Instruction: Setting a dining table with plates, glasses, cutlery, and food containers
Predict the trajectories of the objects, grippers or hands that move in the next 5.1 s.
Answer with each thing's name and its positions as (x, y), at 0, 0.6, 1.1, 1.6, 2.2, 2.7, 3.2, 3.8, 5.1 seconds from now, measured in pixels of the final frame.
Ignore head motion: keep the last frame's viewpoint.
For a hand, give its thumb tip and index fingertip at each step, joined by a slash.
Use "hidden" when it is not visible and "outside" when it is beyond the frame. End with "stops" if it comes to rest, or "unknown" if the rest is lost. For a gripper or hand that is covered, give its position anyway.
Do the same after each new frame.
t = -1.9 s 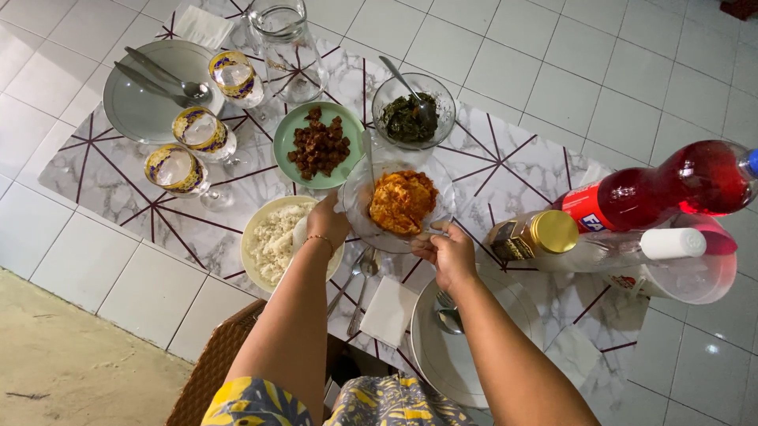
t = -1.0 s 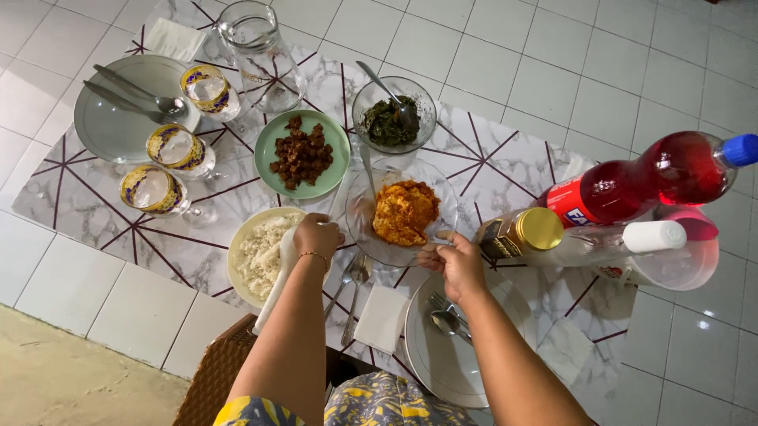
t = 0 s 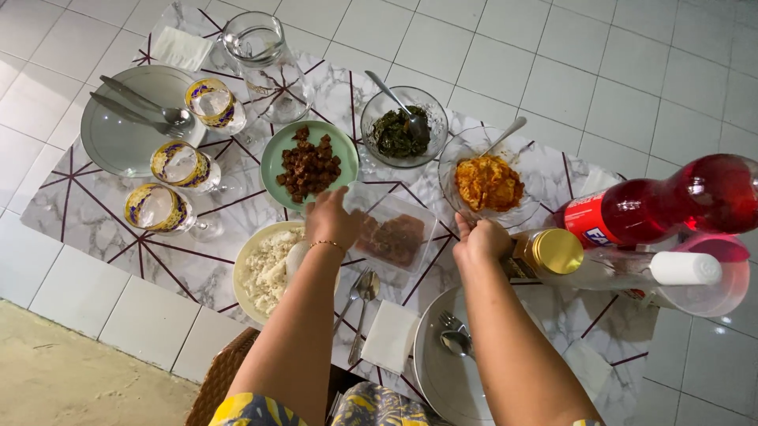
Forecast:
glass bowl of orange food: (488, 181) (474, 188) stops
crumpled white napkin: (589, 366) (589, 366) (589, 366) (589, 366) (578, 366) (555, 324) (404, 292) (419, 287) (445, 319)
left hand: (358, 214)/(346, 190) (365, 226)/(351, 200) (388, 315)/(386, 289) (404, 328)/(400, 300) (441, 338)/(425, 305) (449, 355)/(418, 324) (402, 351)/(393, 324) (406, 333)/(405, 304) (348, 318)/(345, 306)
right hand: (479, 221)/(480, 215) (473, 226)/(472, 219) (439, 284)/(442, 275) (522, 342)/(522, 332) (563, 374)/(556, 373) (556, 335)/(552, 331) (408, 296)/(407, 299) (429, 274)/(433, 283) (450, 311)/(450, 304)

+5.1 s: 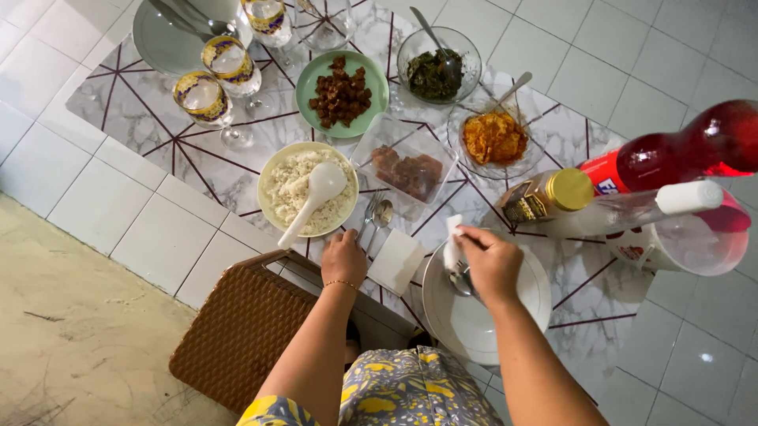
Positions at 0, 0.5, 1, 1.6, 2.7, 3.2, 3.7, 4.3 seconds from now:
crumpled white napkin: (454, 241) (571, 287) (560, 298) (593, 309) (593, 309) (593, 309) (593, 309) (608, 321)
left hand: (358, 247)/(356, 237) (362, 245)/(371, 229) (367, 240)/(374, 230) (383, 256)/(380, 235) (436, 276)/(434, 248) (529, 310)/(533, 284) (592, 328)/(603, 305) (588, 326)/(573, 317)
right hand: (459, 238)/(461, 230) (585, 280)/(589, 274) (561, 297)/(563, 293) (545, 293)/(540, 285) (543, 267)/(546, 255) (571, 304)/(573, 294) (570, 341)/(560, 334) (612, 361)/(614, 356)

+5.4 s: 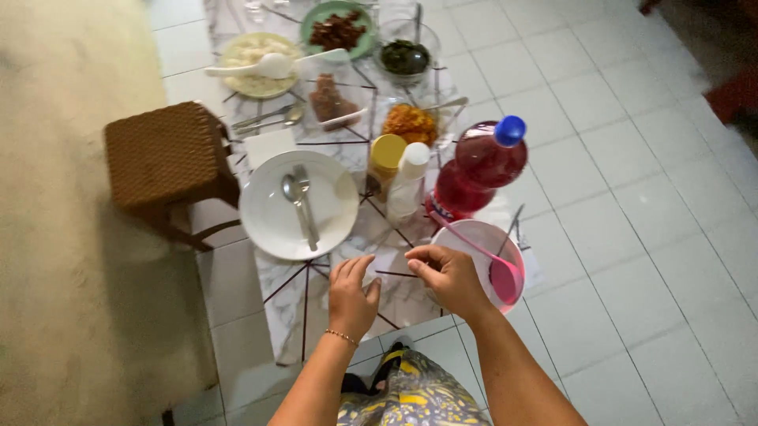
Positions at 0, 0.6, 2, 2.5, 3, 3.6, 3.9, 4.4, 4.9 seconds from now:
red soda bottle with blue cap: (477, 169) (477, 169) (477, 169) (477, 169) (477, 169) (470, 173) (469, 177) (444, 158) (474, 136)
left hand: (377, 282)/(373, 258) (386, 315)/(370, 293) (594, 160)/(572, 148) (540, 55)/(517, 39) (490, 51)/(479, 50) (490, 125)/(509, 165) (477, 129)/(492, 174) (463, 108)/(466, 146) (504, 148)/(501, 157)
right hand: (411, 263)/(408, 258) (378, 310)/(376, 312) (605, 159)/(601, 161) (531, 64)/(524, 66) (470, 41)/(463, 44) (536, 79)/(514, 75) (512, 143)/(492, 148) (474, 126)/(462, 127) (498, 88)/(494, 86)

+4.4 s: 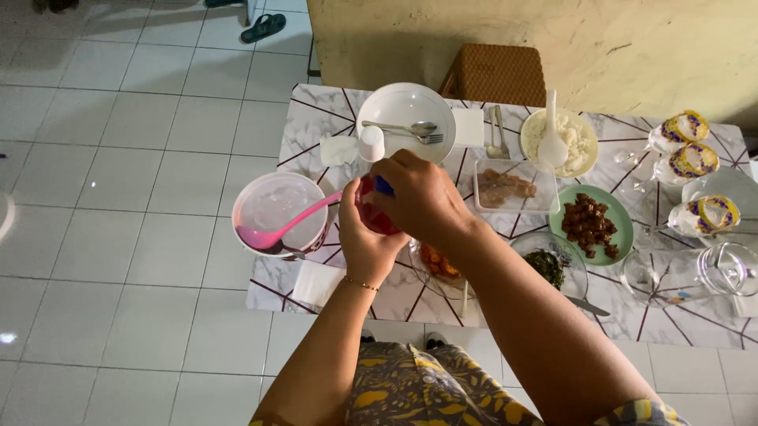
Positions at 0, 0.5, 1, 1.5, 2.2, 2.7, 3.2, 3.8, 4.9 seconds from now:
folded white napkin: (317, 284) (317, 284) (331, 289) (353, 293) (457, 289) (511, 288) (509, 264) (504, 171) (727, 273)
left hand: (411, 222)/(358, 179) (362, 265)/(352, 253) (313, 296)/(296, 286) (342, 300)/(341, 289) (452, 291)/(457, 282) (503, 269)/(501, 268) (485, 250)/(483, 252) (321, 241)/(322, 239) (671, 298)/(667, 283)
right hand: (376, 196)/(376, 178) (391, 200)/(383, 174) (364, 295)/(359, 283) (365, 293)/(364, 267) (467, 296)/(470, 283) (527, 299)/(527, 296) (531, 266)/(526, 257) (535, 172)/(539, 169) (755, 295)/(754, 290)

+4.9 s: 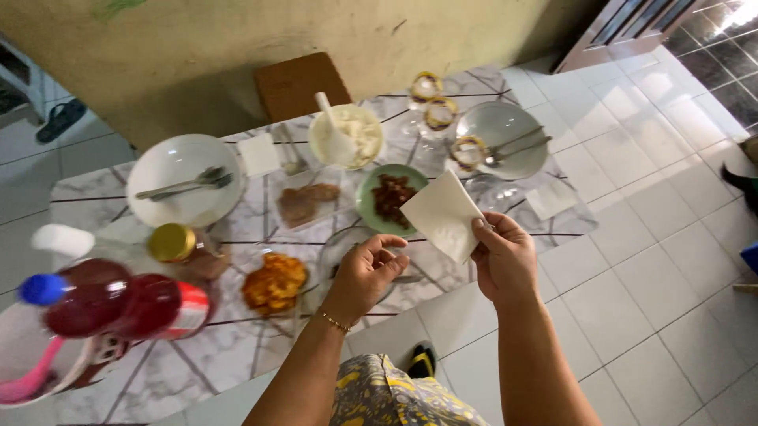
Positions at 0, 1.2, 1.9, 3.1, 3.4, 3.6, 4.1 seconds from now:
folded white napkin: (445, 215) (541, 118) (456, 87) (456, 100) stops
left hand: (407, 260)/(405, 247) (437, 166)/(433, 162) (435, 139)/(425, 140) (432, 144)/(420, 143) (428, 116)/(419, 120) (431, 112)/(424, 122) (433, 117)/(427, 125)
right hand: (477, 223)/(477, 218) (546, 128)/(558, 105) (464, 85)/(460, 80) (457, 132)/(443, 110) (448, 141)/(439, 110) (444, 140)/(439, 115) (452, 143)/(441, 115)

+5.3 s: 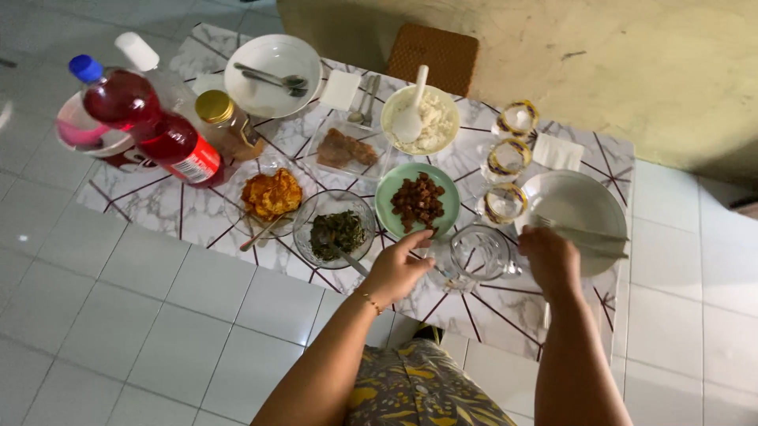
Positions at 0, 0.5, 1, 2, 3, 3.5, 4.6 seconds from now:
clear glass pitcher: (476, 256) (475, 262) (475, 262) (468, 263) (460, 266) (475, 263) (416, 300)
left hand: (435, 268)/(432, 233) (465, 294)/(451, 242) (461, 297)/(444, 240) (336, 261)/(326, 243) (319, 264)/(298, 259) (347, 256)/(323, 238) (189, 292)/(171, 277)
right hand: (525, 233)/(519, 241) (510, 252)/(500, 276) (513, 255)/(502, 275) (505, 261)/(496, 282) (497, 262)/(489, 275) (510, 259)/(505, 274) (331, 248)/(326, 250)

